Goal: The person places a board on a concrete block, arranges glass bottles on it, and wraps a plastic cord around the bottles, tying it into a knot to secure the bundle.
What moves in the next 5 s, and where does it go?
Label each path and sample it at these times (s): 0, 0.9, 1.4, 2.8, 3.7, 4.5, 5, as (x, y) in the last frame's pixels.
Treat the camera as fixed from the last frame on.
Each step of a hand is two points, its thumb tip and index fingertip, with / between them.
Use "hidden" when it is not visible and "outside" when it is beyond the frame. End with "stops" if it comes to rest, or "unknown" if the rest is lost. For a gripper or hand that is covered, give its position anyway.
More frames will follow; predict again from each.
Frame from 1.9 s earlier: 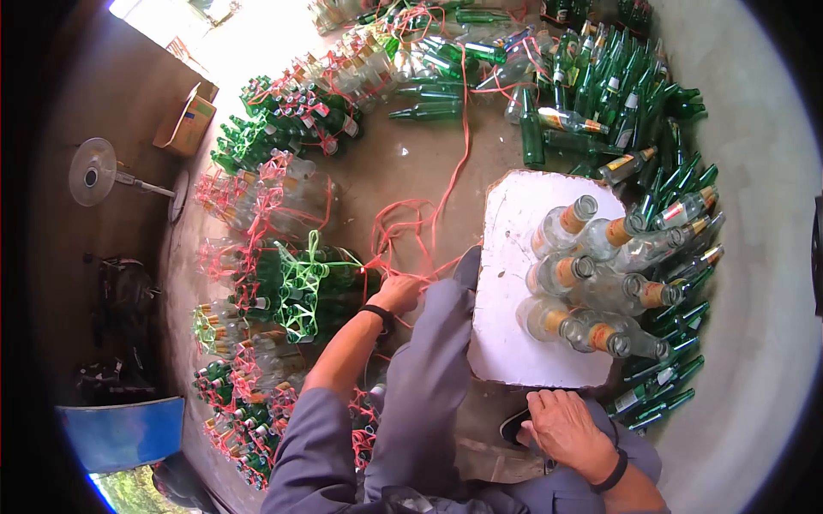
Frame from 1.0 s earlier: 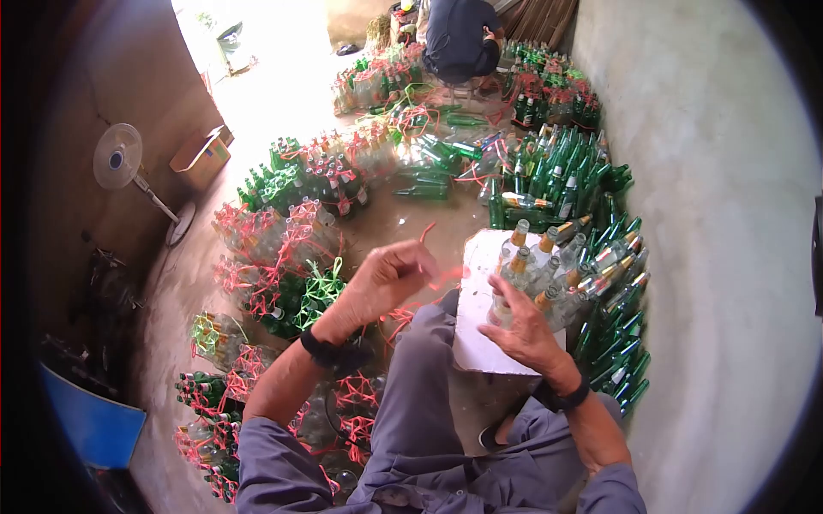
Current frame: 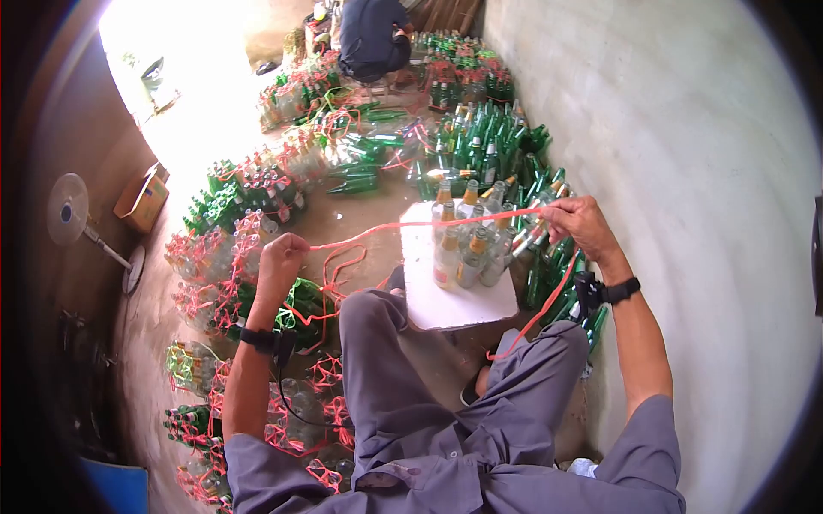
red plastic cord: (427, 224) (469, 233) (499, 255) (459, 206) (429, 251) (434, 264) (439, 267)
left hand: (298, 253)/(305, 249) (310, 243)/(317, 240) (439, 255)/(437, 233) (422, 240)/(426, 247) (428, 281)/(432, 289) (445, 307)/(446, 307) (448, 303)/(450, 310)
right hand: (545, 210)/(542, 220) (601, 234)/(603, 250) (531, 251)/(530, 254) (520, 224)/(519, 232) (509, 285)/(510, 289) (503, 283)/(506, 289) (517, 267)/(520, 279)

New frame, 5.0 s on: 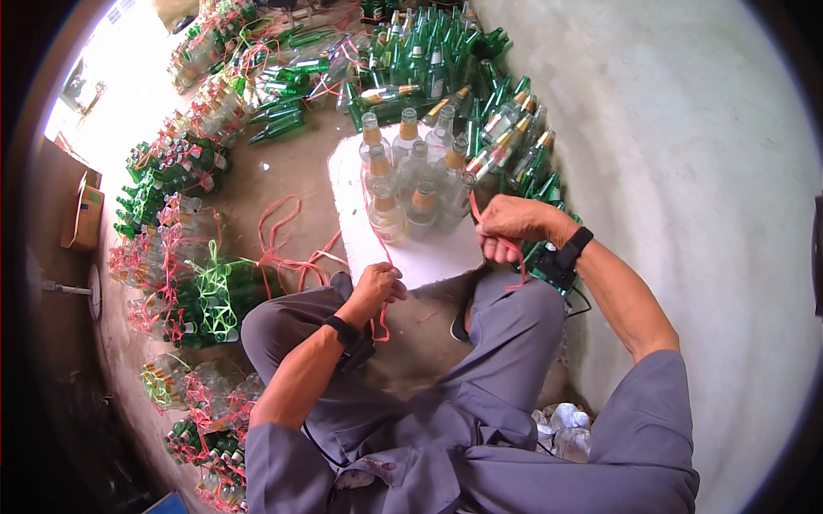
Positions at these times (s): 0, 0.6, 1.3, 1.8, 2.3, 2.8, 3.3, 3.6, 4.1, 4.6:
red plastic cord: (377, 234) (381, 244) (404, 258) (410, 267) (410, 269) (411, 255) (418, 254) (412, 264) (405, 271) (407, 273)
left hand: (396, 271)/(400, 277) (398, 273)/(403, 279) (419, 296)/(427, 304) (418, 318)/(408, 303) (474, 339)/(476, 326) (476, 332)/(473, 343) (468, 324)/(475, 327) (461, 335)/(464, 331) (385, 261)/(386, 257) (384, 255)/(389, 256)
right hand: (481, 231)/(485, 245) (432, 215)/(421, 222) (401, 250)/(393, 259) (403, 258)/(395, 267) (404, 256)/(396, 263) (407, 262)/(410, 263) (420, 269)/(422, 272) (409, 276)/(410, 277) (407, 269)/(402, 276) (409, 265)/(405, 276)

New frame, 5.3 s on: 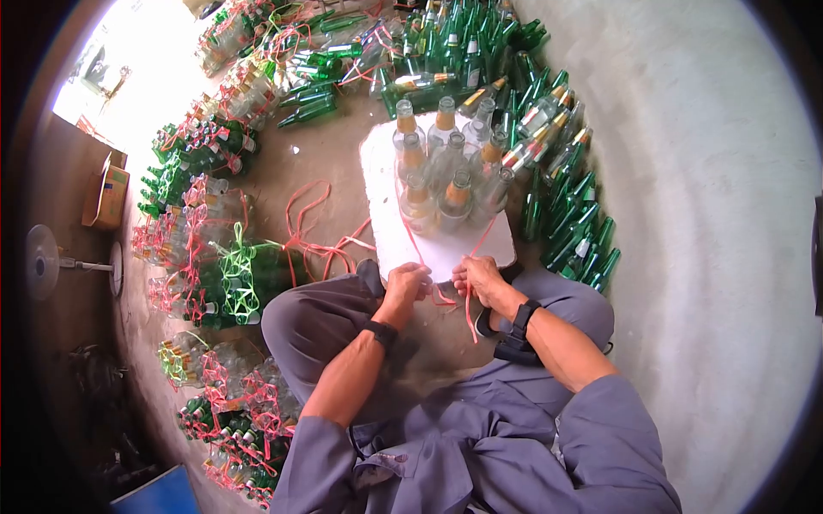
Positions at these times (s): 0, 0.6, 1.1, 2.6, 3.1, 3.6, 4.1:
red plastic cord: (444, 283) (446, 262) (440, 260) (430, 253) (431, 249) (431, 248) (425, 250)
left hand: (426, 269)/(429, 273) (440, 261)/(445, 265) (437, 265)/(439, 268) (421, 259)/(428, 267) (423, 249)/(428, 247) (418, 239)/(425, 247) (398, 242)/(405, 246)
right hand: (462, 257)/(454, 272) (450, 254)/(439, 262) (438, 256)/(433, 271) (430, 252)/(429, 257) (430, 252)/(433, 258) (427, 251)/(431, 257) (427, 251)/(425, 258)

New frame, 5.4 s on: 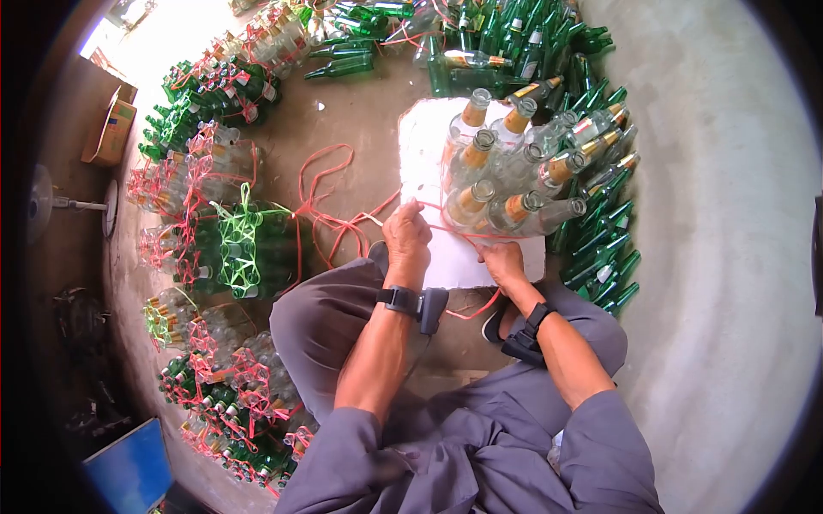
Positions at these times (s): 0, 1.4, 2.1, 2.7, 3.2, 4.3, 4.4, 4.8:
left hand: (411, 200)/(416, 208) (433, 214)/(427, 196) (423, 214)/(420, 217) (422, 221)/(420, 215) (406, 195)/(379, 171) (446, 230)/(442, 230) (445, 232)/(440, 232) (440, 232)/(442, 238)
right hand: (476, 247)/(481, 261) (472, 245)/(480, 262) (485, 249)/(492, 261) (482, 249)/(488, 260) (479, 250)/(485, 261) (469, 240)/(469, 246) stops

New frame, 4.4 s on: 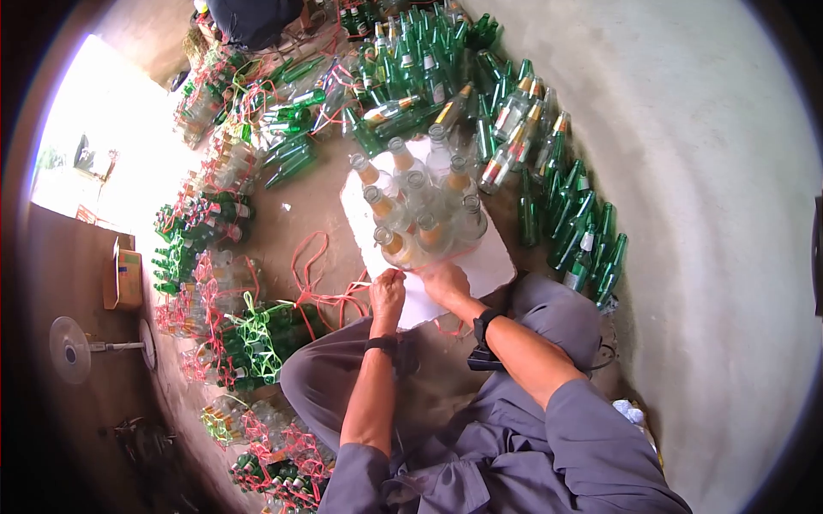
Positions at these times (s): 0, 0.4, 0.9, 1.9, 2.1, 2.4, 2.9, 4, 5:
right hand: (424, 271)/(431, 276) (426, 272)/(430, 276) (431, 276)/(433, 281) (410, 279)/(412, 284) (412, 280)/(413, 285) (408, 289)/(413, 294) (409, 277)/(418, 284) (406, 275)/(411, 277) (408, 275)/(410, 277)

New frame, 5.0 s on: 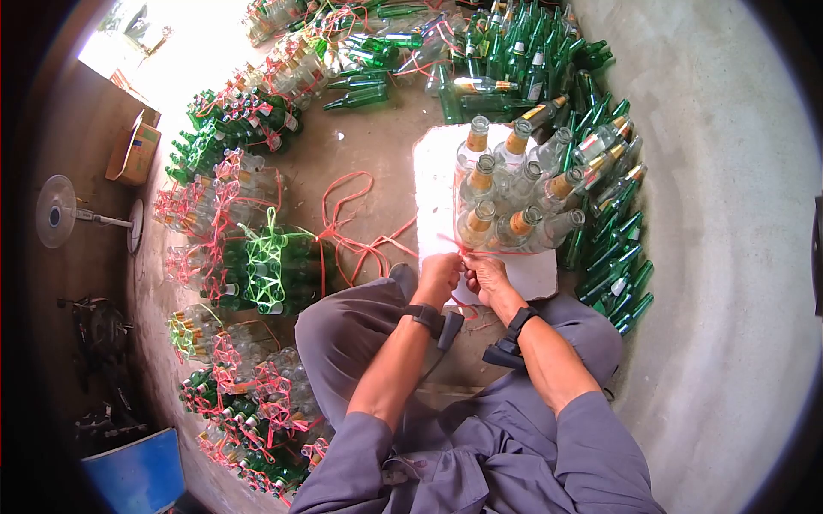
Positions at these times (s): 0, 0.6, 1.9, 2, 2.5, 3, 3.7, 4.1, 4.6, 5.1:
red plastic cord: (464, 252) (465, 252) (466, 252) (466, 254) (468, 272) (480, 281) (462, 217) (472, 226) (482, 256) (457, 221)
left hand: (460, 254)/(459, 260) (451, 250)/(449, 253) (441, 233)/(437, 221) (438, 240)/(435, 227) (477, 322)/(485, 319) (474, 323)/(488, 322) (463, 259)/(465, 251) (475, 255)/(479, 246) (498, 305)/(505, 302) (411, 193)/(423, 182)
right hand: (464, 255)/(464, 257) (460, 259)/(464, 258) (472, 247)/(478, 259) (473, 248)/(478, 260) (478, 264)/(470, 268) (486, 246)/(484, 251) (474, 196)/(472, 197) (495, 211)/(497, 209) (483, 216)/(487, 193) (485, 216)/(484, 198)

